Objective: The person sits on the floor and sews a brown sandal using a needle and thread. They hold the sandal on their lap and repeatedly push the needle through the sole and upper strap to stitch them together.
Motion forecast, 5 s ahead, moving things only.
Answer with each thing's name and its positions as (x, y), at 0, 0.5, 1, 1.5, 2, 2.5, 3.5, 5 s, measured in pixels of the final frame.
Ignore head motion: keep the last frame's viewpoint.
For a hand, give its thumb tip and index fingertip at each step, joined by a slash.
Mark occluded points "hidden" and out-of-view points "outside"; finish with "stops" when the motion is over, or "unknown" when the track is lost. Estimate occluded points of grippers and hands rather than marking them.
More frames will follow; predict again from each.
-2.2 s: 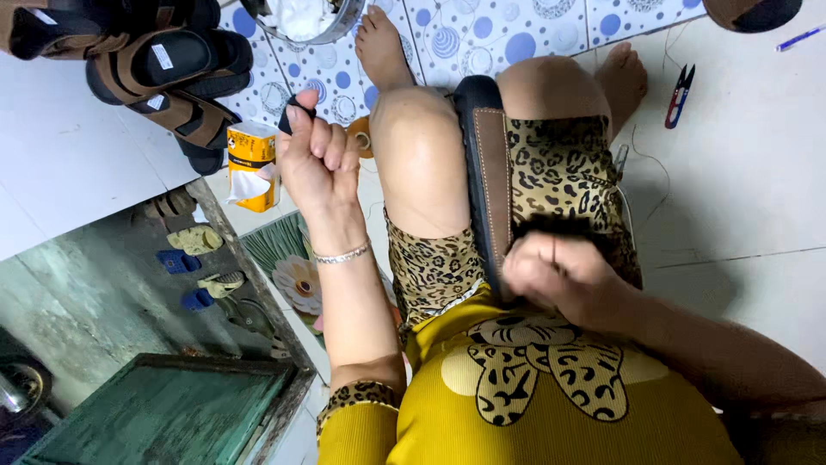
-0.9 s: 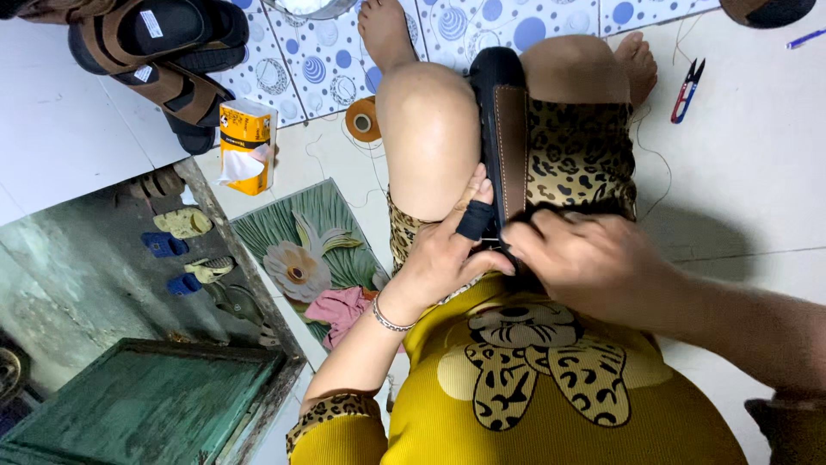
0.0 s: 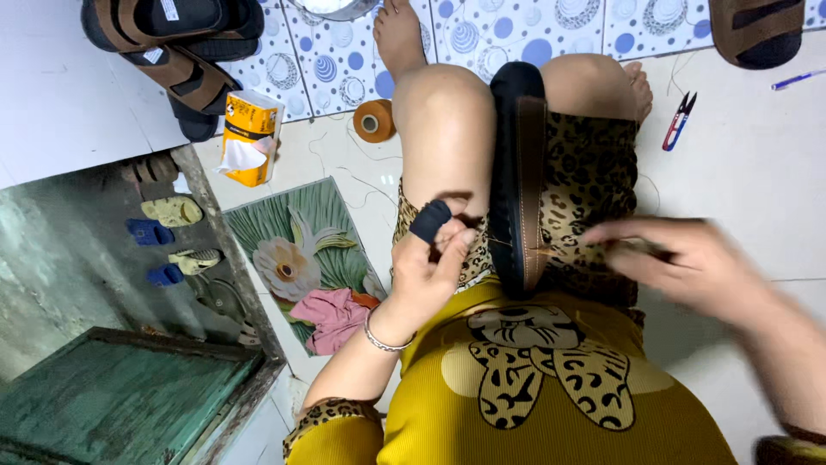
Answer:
stitching awl needle: (622, 245) (606, 289) (588, 283) (603, 276) hidden hidden hidden (512, 241)
thin orange sewing thread: (549, 247) (541, 251) (493, 246) (533, 259) (532, 242) (538, 245) (526, 251) hidden
left hand: (468, 242)/(464, 216) (494, 251)/(494, 234) (226, 216)/(245, 243) (259, 221)/(235, 213) (488, 268)/(490, 251) (443, 218)/(450, 212) (273, 135)/(292, 161) (512, 276)/(489, 195)
right hand: (617, 277)/(599, 248) (567, 308)/(572, 308) (554, 286)/(554, 288) (561, 289)/(557, 283) (594, 272)/(570, 229) (599, 216)/(591, 221) (602, 206)/(589, 235) (529, 254)/(523, 235)

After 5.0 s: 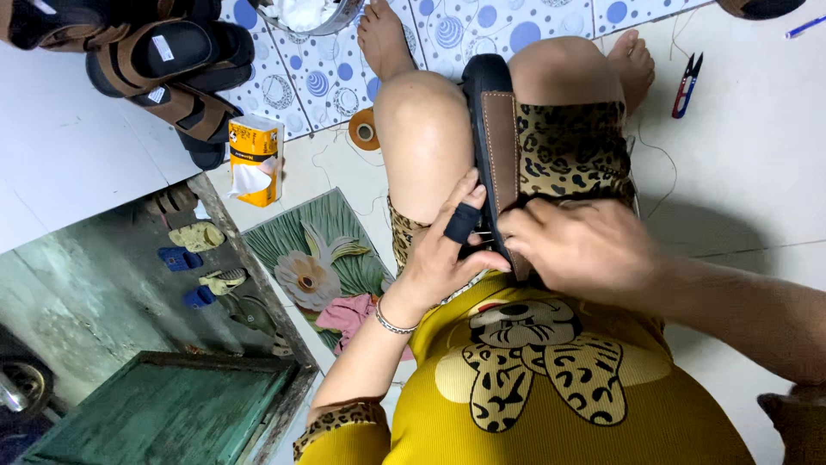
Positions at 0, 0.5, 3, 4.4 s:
stitching awl needle: (506, 235) (531, 238) (614, 229) (546, 228)
left hand: (509, 271)/(475, 192) (486, 249)/(486, 238) (312, 180)/(349, 186) (506, 267)/(481, 179)
right hand: (525, 247)/(517, 229) (545, 250)/(533, 228) (590, 235)/(581, 203) (597, 240)/(526, 231)

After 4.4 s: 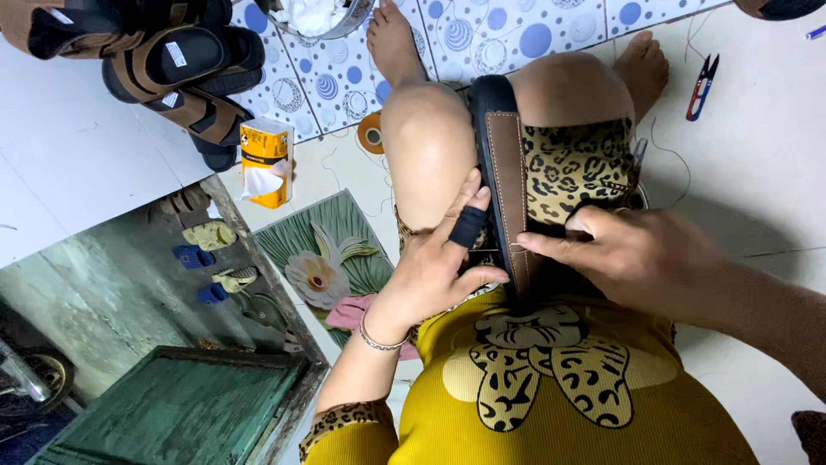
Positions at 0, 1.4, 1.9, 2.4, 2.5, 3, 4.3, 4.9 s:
stitching awl needle: (549, 242) (582, 254) (543, 261) (601, 231) (617, 223) (710, 147) (589, 271) (569, 253)
thin orange sewing thread: hidden (531, 256) (520, 243) (524, 240) (526, 241) (511, 237) (497, 247) (519, 234)
left hand: (509, 280)/(484, 194) (455, 251)/(443, 231) (484, 257)/(480, 246) (467, 282)/(431, 299) (467, 276)/(459, 283) (462, 285)/(431, 294) (361, 188)/(387, 164) (270, 119)/(289, 132)
right hand: (600, 253)/(529, 245) (547, 275)/(547, 274) (561, 255)/(548, 238) unknown

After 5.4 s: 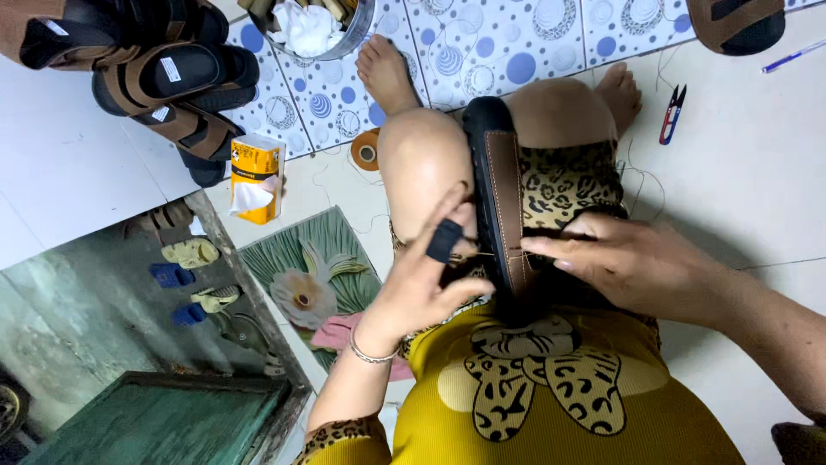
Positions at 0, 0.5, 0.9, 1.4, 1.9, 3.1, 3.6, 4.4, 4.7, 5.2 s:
brown sandal with black sole: (501, 204) (501, 190) (504, 202) (504, 202) (505, 200) (510, 229) (514, 224) (506, 221) stops
stitching awl needle: (545, 248) (531, 244) (529, 240) (640, 230) (631, 248) (615, 295) (627, 274) (643, 246) (666, 225) (711, 184)
thin orange sewing thread: (480, 254) (478, 250) (477, 246) (539, 241) (536, 256) (543, 292) (543, 278) (531, 273) (460, 214) (528, 265)
left hand: (492, 291)/(473, 236) (513, 283)/(486, 208) (461, 264)/(448, 254) (480, 257)/(473, 251) (553, 326)/(480, 227) (546, 326)/(499, 311) (540, 322)/(490, 244) (431, 251)/(454, 242) (341, 117)/(362, 95) (299, 174)/(296, 179)
right hand: (573, 266)/(529, 243) (589, 262)/(541, 248) (530, 260)/(522, 221) (628, 262)/(588, 217) (588, 281)/(595, 279) (567, 315)/(567, 288) (556, 308)/(554, 316) (621, 235)/(615, 230) (554, 308)/(551, 315) (657, 196)/(671, 146)

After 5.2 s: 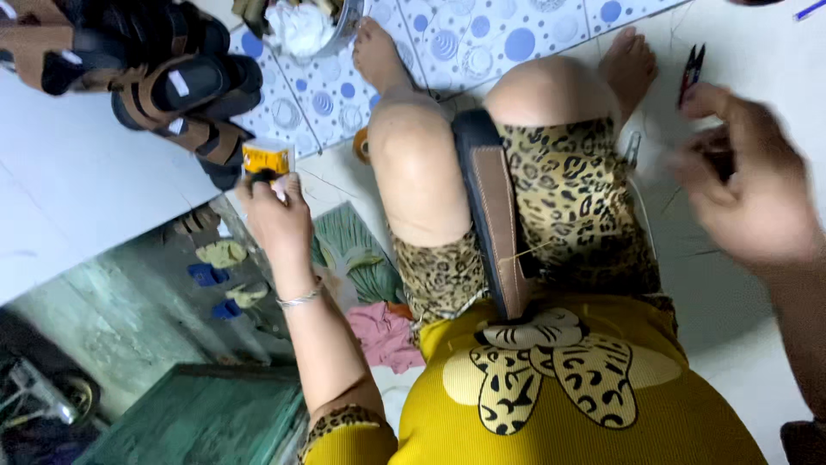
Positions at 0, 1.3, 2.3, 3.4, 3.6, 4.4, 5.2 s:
stitching awl needle: (716, 158) (520, 243) (576, 224) hidden hidden hidden (512, 234)
thin orange sewing thread: (523, 253) hidden (487, 241) (491, 258) (506, 258) (506, 231) (485, 236)
left hand: (294, 174)/(293, 179) (490, 283)/(460, 221) (454, 313)/(453, 314) (468, 314)/(467, 325) (401, 251)/(426, 274) (352, 207)/(342, 194) (502, 268)/(471, 198)
right hand: (657, 174)/(672, 118) (513, 257)/(512, 236) (539, 248)/(540, 245) (804, 102)/(797, 97) (555, 268)/(548, 241) (624, 203)/(593, 184) (545, 244)/(526, 232)

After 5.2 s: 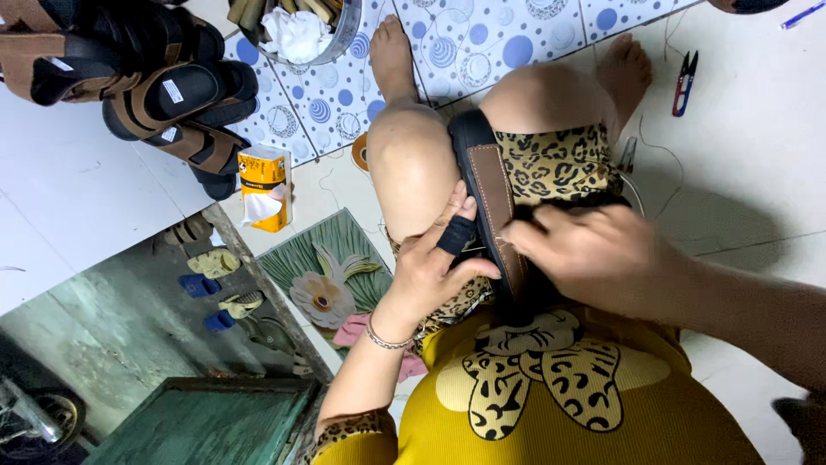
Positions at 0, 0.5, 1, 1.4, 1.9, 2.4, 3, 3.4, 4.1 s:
stitching awl needle: (514, 242) (524, 239) (573, 239) (574, 234) (531, 251) (732, 136) (571, 210) (549, 216) (508, 227)
thin orange sewing thread: (486, 245) (473, 248) (510, 245) (511, 244) (473, 245) (515, 234) (505, 230) (506, 227) hidden
left hand: (504, 276)/(472, 207) (457, 270)/(463, 269) (438, 250)/(423, 227) (516, 278)/(518, 302) (408, 363)/(416, 362) (455, 312)/(473, 322) (308, 163)/(336, 163) (327, 195)/(316, 181) (508, 273)/(473, 193)
right hand: (547, 251)/(528, 240) (514, 251)/(497, 209) (562, 259)/(544, 247) (532, 248)/(528, 246) (499, 263)/(476, 259) (696, 137)/(707, 127) (536, 217)/(538, 245) (570, 183)/(621, 236) (530, 241)/(537, 242)

